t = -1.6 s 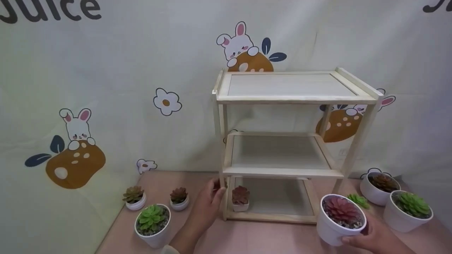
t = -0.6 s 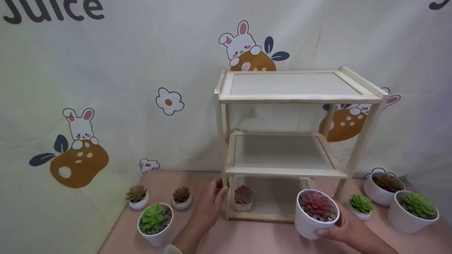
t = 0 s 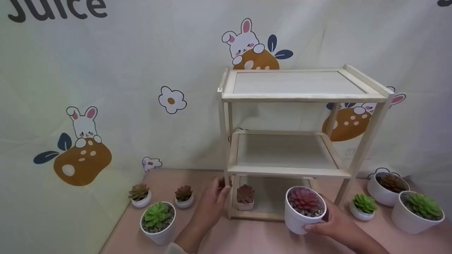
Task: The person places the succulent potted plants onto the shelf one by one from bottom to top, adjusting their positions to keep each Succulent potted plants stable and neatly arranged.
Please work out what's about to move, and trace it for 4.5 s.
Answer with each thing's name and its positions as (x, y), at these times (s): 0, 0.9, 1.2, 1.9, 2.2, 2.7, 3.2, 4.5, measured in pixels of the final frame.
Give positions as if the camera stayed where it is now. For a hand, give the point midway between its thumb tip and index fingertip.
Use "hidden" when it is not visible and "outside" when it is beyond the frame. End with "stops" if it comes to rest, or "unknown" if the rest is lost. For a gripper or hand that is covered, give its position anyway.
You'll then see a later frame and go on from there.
red succulent in large white pot: (304, 210) (288, 208) (285, 208) (282, 208) (281, 207) (281, 205) (280, 204) (275, 194)
right hand: (302, 210) (285, 208) (282, 209) (279, 210) (278, 209) (280, 207) (281, 206) (284, 205)

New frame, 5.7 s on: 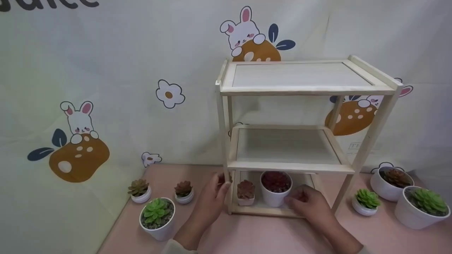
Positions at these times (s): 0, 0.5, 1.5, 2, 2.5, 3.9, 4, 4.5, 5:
right hand: (285, 200) (287, 200) (301, 201) (312, 198) (327, 199) (374, 185) (374, 185) (371, 188) (368, 193)

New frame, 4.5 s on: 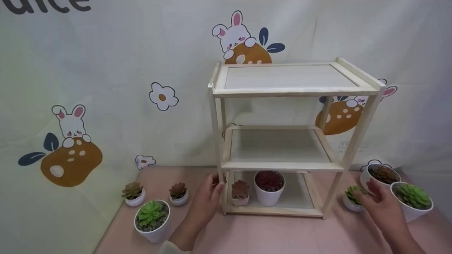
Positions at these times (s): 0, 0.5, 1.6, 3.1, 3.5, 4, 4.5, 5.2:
right hand: (360, 185) (358, 190) (352, 197) (353, 199) (353, 200) (352, 200) (350, 199) (345, 199)

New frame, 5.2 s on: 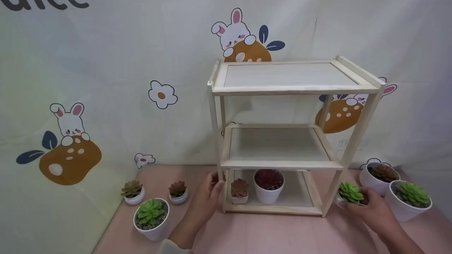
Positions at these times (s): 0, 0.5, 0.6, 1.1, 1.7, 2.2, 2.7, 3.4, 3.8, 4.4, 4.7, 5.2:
green succulent in small white pot: (350, 195) (349, 196) (349, 196) (352, 196) (355, 196) (351, 198) (343, 200) (333, 203) (324, 204) (311, 208) (307, 208) (303, 208)
right hand: (344, 198) (343, 197) (343, 197) (345, 198) (348, 197) (345, 199) (337, 200) (327, 205) (320, 208) (308, 212) (303, 212) (300, 212)

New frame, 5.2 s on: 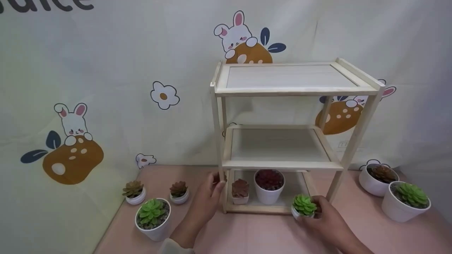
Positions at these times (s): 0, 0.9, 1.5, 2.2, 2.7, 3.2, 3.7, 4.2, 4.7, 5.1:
green succulent in small white pot: (304, 208) (300, 205) (298, 201) (296, 197) stops
right hand: (301, 213) (297, 208) (297, 206) (295, 201) (296, 200) (298, 201) (298, 201) (302, 201) (313, 201) (326, 198)

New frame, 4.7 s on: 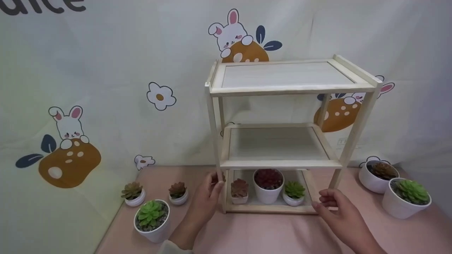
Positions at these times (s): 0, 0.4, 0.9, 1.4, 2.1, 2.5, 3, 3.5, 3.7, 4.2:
right hand: (313, 200) (325, 196) (347, 187) (362, 184) (388, 182) (402, 182) (420, 184) (418, 190) (415, 192) (403, 193)

